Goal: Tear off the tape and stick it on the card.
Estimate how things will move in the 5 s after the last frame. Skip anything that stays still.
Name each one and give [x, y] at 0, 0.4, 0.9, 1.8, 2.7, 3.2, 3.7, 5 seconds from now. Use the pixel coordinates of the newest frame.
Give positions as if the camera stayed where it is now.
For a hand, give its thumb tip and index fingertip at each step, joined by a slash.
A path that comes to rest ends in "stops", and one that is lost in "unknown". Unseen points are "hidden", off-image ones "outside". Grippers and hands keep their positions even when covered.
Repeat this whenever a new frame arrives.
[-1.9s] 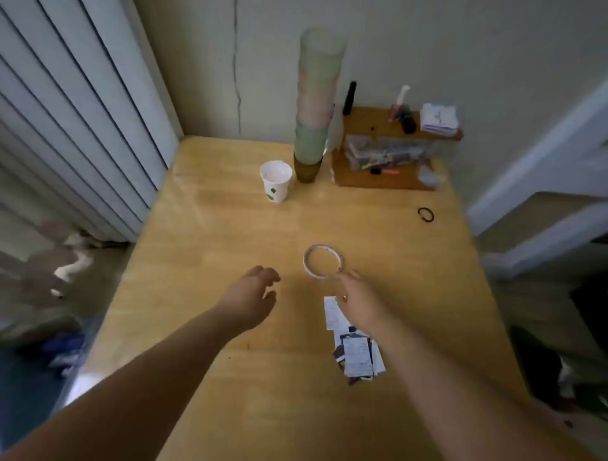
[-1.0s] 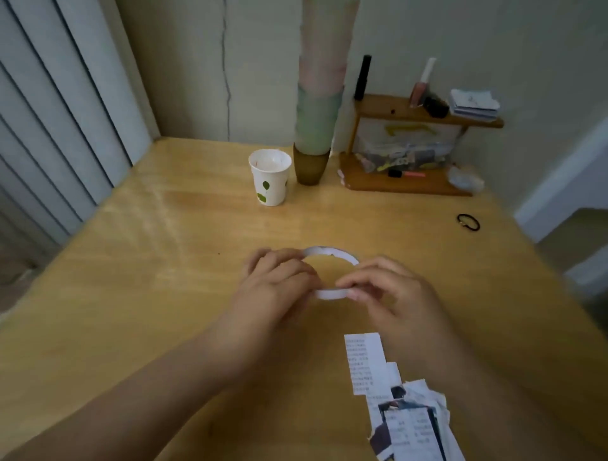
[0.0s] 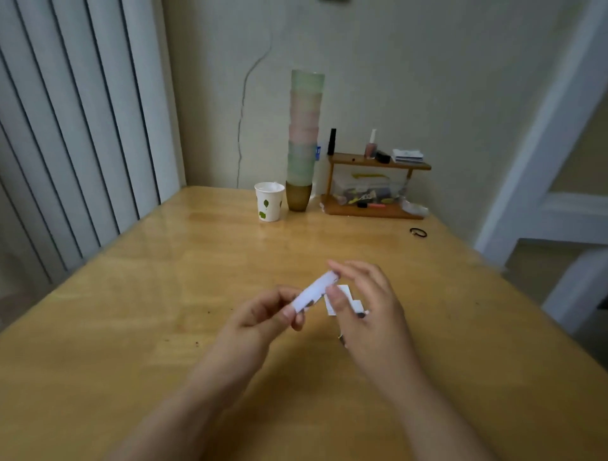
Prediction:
white tape roll: [314, 292] [303, 284] [319, 305] [309, 311] [319, 329] [312, 318] [315, 319] [293, 298]
left hand: [301, 307]/[310, 316] [267, 290]/[264, 296] [290, 308]/[297, 315] [278, 307]/[274, 318] [313, 335]/[313, 347] [289, 317]/[289, 327] [299, 321]/[307, 333] [316, 318]/[326, 318]
right hand: [326, 282]/[319, 266] [341, 277]/[316, 273] [353, 296]/[344, 304] [349, 311]/[347, 311] [311, 329]/[325, 342] [339, 316]/[343, 320] [326, 318]/[337, 331] [312, 316]/[317, 298]

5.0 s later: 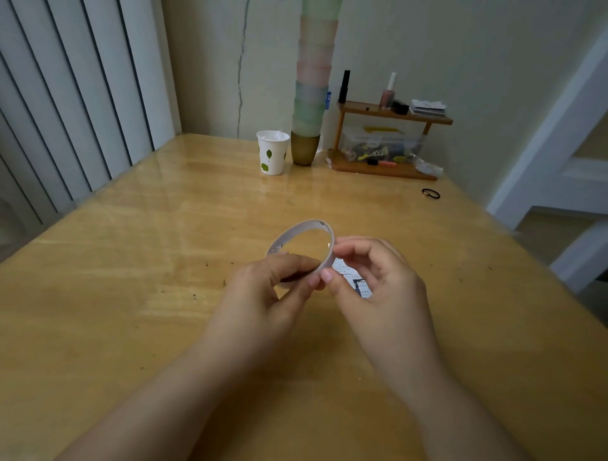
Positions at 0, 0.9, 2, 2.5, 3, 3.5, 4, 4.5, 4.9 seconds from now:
white tape roll: [300, 252] [303, 251] [304, 265] [290, 278] [310, 289] [262, 261] [253, 261] stops
small piece of tape: hidden hidden hidden hidden [306, 262] [342, 232] [365, 224] [350, 231] [334, 241]
left hand: [325, 274]/[336, 275] [325, 279]/[336, 276] [316, 270]/[326, 286] [320, 270]/[303, 291] [301, 265]/[295, 282] [272, 279]/[266, 286] [332, 258]/[349, 247] [339, 253]/[358, 242] [319, 255]/[344, 252]
right hand: [322, 272]/[327, 253] [319, 275]/[335, 254] [317, 272]/[315, 247] [317, 270]/[316, 275] [307, 278]/[301, 284] [369, 244]/[334, 228] [401, 231]/[359, 221] [394, 232]/[346, 229] [369, 245]/[328, 233]

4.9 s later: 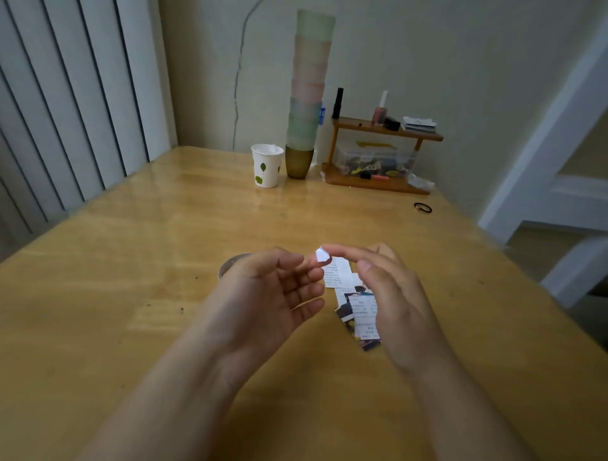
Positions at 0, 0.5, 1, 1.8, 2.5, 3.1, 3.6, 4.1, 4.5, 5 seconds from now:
small piece of tape: [323, 255] [339, 247] [349, 252] [350, 257] [352, 255] [350, 259] [348, 259] [350, 257] [356, 256] [357, 256]
left hand: [307, 269]/[333, 266] [314, 265]/[345, 253] [343, 271]/[363, 247] [340, 266]/[372, 256] [333, 268]/[365, 251] [337, 266]/[365, 257] [326, 271]/[355, 261] [319, 274]/[353, 269] [328, 273]/[365, 266] [337, 275]/[362, 258]
right hand: [358, 259]/[317, 247] [347, 257]/[347, 255] [350, 260]/[349, 255] [349, 265]/[343, 265] [348, 261]/[346, 265] [346, 268]/[339, 266] [343, 268]/[341, 271] [343, 265]/[345, 272] [351, 263]/[352, 271] [348, 257]/[350, 265]

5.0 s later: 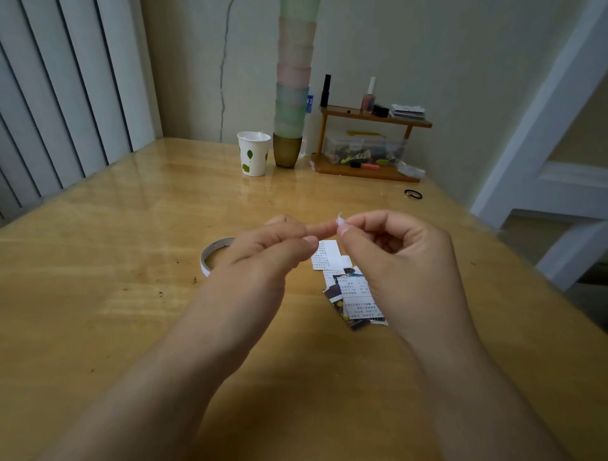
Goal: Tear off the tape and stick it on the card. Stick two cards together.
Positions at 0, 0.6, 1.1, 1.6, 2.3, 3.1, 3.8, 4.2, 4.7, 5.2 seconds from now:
small piece of tape: [340, 222] [320, 215] [318, 236] [326, 248] [317, 261] [360, 229] [360, 226] [364, 229] [286, 246] [244, 333]
white tape backing scrap: hidden [369, 212] [382, 272] stops
white card with printed text: [359, 297] [359, 297] [359, 297] [359, 297] [359, 297] [359, 297] [347, 292] [333, 273] [236, 350] [230, 356]
left hand: [318, 239]/[346, 225] [297, 235]/[333, 224] [319, 263]/[331, 247] [294, 240]/[329, 258] [283, 230]/[316, 267] [325, 278]/[337, 282] [319, 276]/[326, 268] [274, 237]/[289, 230] [216, 364]/[236, 347] [201, 377]/[233, 359]
right hand: [331, 225]/[333, 233] [364, 214]/[367, 220] [395, 257]/[390, 259] [343, 227]/[326, 225] [317, 252]/[313, 265] [366, 290]/[355, 219] [353, 269]/[358, 214] [344, 261]/[360, 222] [263, 318]/[280, 233] [262, 328]/[239, 343]

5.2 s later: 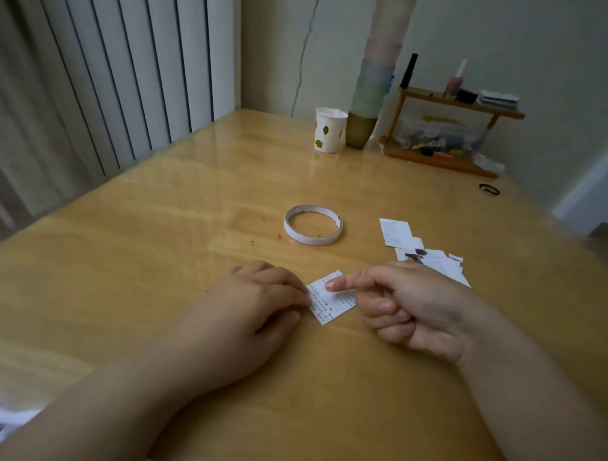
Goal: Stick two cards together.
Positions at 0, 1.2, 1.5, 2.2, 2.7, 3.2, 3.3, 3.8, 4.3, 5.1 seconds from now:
white card with printed text: [330, 297] [338, 299] [337, 298] [342, 298] [342, 299] [342, 300] [342, 300] [339, 300] [326, 301] hidden
dark picture card with red dot: hidden hidden hidden [417, 278] [418, 277] [431, 262] [434, 259] [433, 258] [354, 275] [331, 291]
left hand: [299, 311]/[317, 306] [323, 316]/[331, 304] [324, 316]/[330, 304] [318, 315]/[326, 310] [319, 323]/[330, 308] [319, 322]/[330, 308] [318, 324]/[329, 307] [314, 327]/[329, 307] [313, 321]/[322, 310] [294, 309]/[299, 315]
right hand: [346, 284]/[324, 294] [368, 277]/[330, 271] [357, 288]/[325, 293] [425, 251]/[429, 250] [408, 278]/[423, 268] [432, 251]/[426, 251] [435, 249]/[433, 234] [434, 248]/[429, 250] [361, 271]/[360, 282] [336, 283]/[345, 296]

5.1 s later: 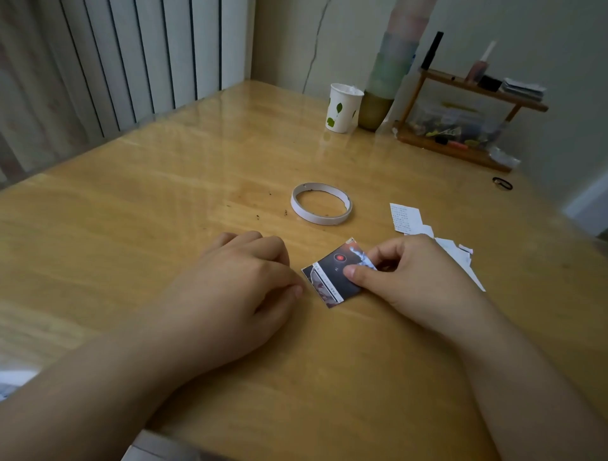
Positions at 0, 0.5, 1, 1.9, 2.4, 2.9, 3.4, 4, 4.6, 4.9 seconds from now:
dark picture card with red dot: [338, 272] [337, 272] [337, 272] [338, 276] [337, 276] [339, 275] [337, 277] [341, 276] [350, 237] [361, 208]
left hand: [300, 286]/[303, 293] [301, 287]/[303, 297] [301, 288]/[308, 289] [306, 293]/[321, 279] [305, 291]/[321, 278] [307, 292]/[322, 283] [306, 294]/[321, 285] [308, 292]/[323, 283] [299, 248]/[301, 240] [352, 191]/[361, 248]
right hand: [343, 263]/[352, 278] [341, 265]/[349, 276] [341, 265]/[349, 276] [357, 261]/[363, 274] [355, 267]/[362, 273] [352, 264]/[363, 276] [329, 274]/[330, 269] [322, 287]/[343, 254] [358, 240]/[371, 207] [376, 213]/[399, 186]

